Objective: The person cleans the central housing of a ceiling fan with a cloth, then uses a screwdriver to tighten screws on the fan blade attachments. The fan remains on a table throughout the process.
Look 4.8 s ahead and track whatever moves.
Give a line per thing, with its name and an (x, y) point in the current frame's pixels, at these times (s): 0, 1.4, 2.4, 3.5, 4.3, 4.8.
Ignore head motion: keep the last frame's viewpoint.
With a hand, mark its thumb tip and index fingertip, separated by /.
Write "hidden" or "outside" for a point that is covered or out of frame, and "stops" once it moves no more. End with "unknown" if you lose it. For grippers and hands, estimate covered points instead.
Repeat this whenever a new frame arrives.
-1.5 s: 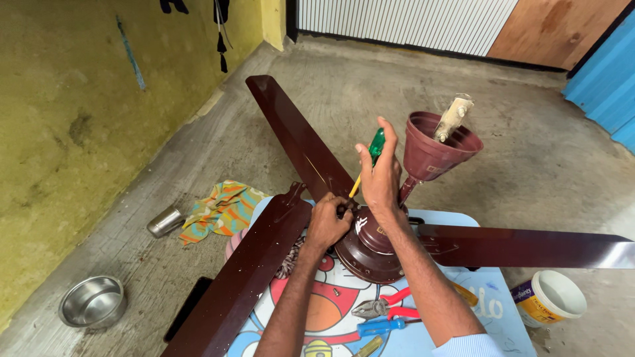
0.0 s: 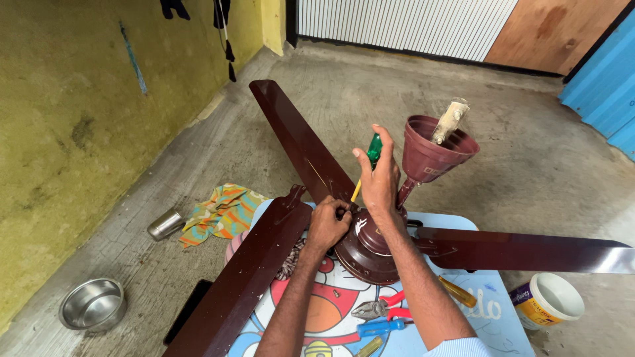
green-handled screwdriver with yellow shaft: (367, 166) (365, 165) (365, 164) (381, 168) stops
right hand: (357, 151)/(377, 126) (356, 149)/(376, 122) (356, 144)/(373, 124) (386, 140)/(398, 126) (390, 131)/(383, 139) (393, 133)/(384, 148)

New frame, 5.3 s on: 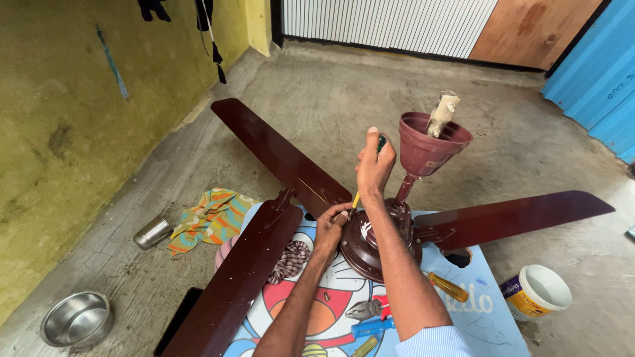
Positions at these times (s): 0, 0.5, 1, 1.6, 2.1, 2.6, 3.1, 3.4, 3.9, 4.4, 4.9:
green-handled screwdriver with yellow shaft: (368, 174) (368, 175) (367, 172) (362, 168) (321, 176) (340, 166) (361, 168) (364, 169) stops
left hand: (347, 213)/(354, 207) (347, 213)/(353, 206) (347, 215)/(355, 211) (348, 213)/(355, 213) (347, 210)/(352, 221) (347, 212)/(349, 222) (345, 214)/(354, 213) (344, 216)/(355, 218) stops
right hand: (375, 129)/(367, 148) (374, 130)/(367, 149) (379, 131)/(383, 132) (378, 138)/(370, 127) (358, 141)/(345, 142) (349, 158)/(374, 134) (348, 169)/(369, 122) (357, 168)/(382, 122) (353, 171)/(378, 127) (355, 159)/(375, 132) (359, 160)/(379, 132)

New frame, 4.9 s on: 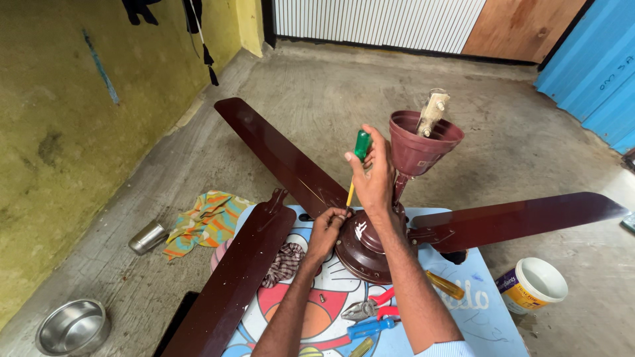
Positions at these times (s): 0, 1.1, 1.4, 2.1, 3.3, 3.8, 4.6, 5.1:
green-handled screwdriver with yellow shaft: (357, 168) (341, 166) (352, 168) (412, 225) (411, 267) (433, 273) (440, 275) (445, 271)
maroon ceiling fan: (373, 234) (373, 234) (375, 233) (381, 231) (383, 228) stops
left hand: (341, 216)/(349, 216) (347, 218)/(344, 216) (341, 219)/(348, 214) (350, 219)/(340, 218) (370, 236)/(367, 233) (353, 228)/(345, 217) (377, 243)/(358, 218) (377, 241)/(361, 215)
right hand: (349, 156)/(367, 127) (334, 165)/(342, 165) (348, 165)/(348, 144) (415, 229)/(423, 217) (410, 256)/(414, 248) (402, 255)/(392, 230) (399, 254)/(392, 234) (403, 258)/(393, 237)

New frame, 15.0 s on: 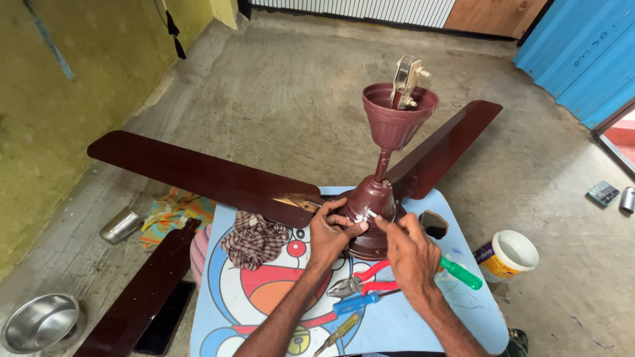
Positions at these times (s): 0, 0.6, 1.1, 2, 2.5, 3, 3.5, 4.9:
green-handled screwdriver with yellow shaft: (428, 252) (426, 253) (430, 254) (434, 265) (431, 269) (436, 255) stops
right hand: (388, 231)/(380, 219) (386, 232)/(378, 221) (387, 233)/(378, 222) (396, 247)/(382, 226) (388, 243)/(381, 228) (389, 238)/(380, 226) stops

